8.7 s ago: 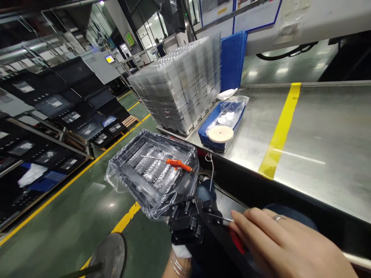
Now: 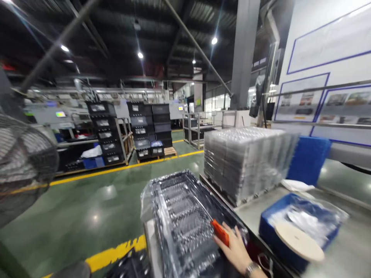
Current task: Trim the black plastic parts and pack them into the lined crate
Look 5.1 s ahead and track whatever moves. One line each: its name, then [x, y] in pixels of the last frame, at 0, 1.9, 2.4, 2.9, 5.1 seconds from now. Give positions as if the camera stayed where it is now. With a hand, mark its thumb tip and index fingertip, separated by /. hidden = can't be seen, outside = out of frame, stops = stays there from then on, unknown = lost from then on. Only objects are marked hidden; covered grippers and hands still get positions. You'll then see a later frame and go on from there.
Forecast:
orange air blow gun: [220, 231] hidden hidden outside [228, 239]

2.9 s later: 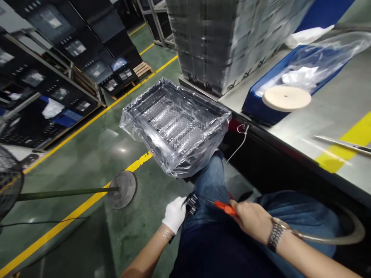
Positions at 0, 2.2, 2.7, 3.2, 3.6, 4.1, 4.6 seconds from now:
black plastic part: [191, 205] hidden [263, 216] [265, 230] [268, 233] [264, 230] [271, 236]
orange air blow gun: [226, 208] [206, 129] stops
blue pen-shaped deburring tool: hidden hidden outside outside outside outside [360, 255]

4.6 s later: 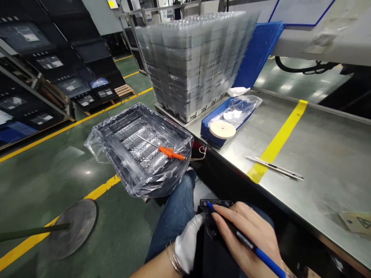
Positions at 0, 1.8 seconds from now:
blue pen-shaped deburring tool: [245, 239] [252, 256]
left hand: [210, 215]/[235, 222] [197, 210]/[221, 229]
right hand: [219, 217]/[212, 212] [236, 241]/[229, 232]

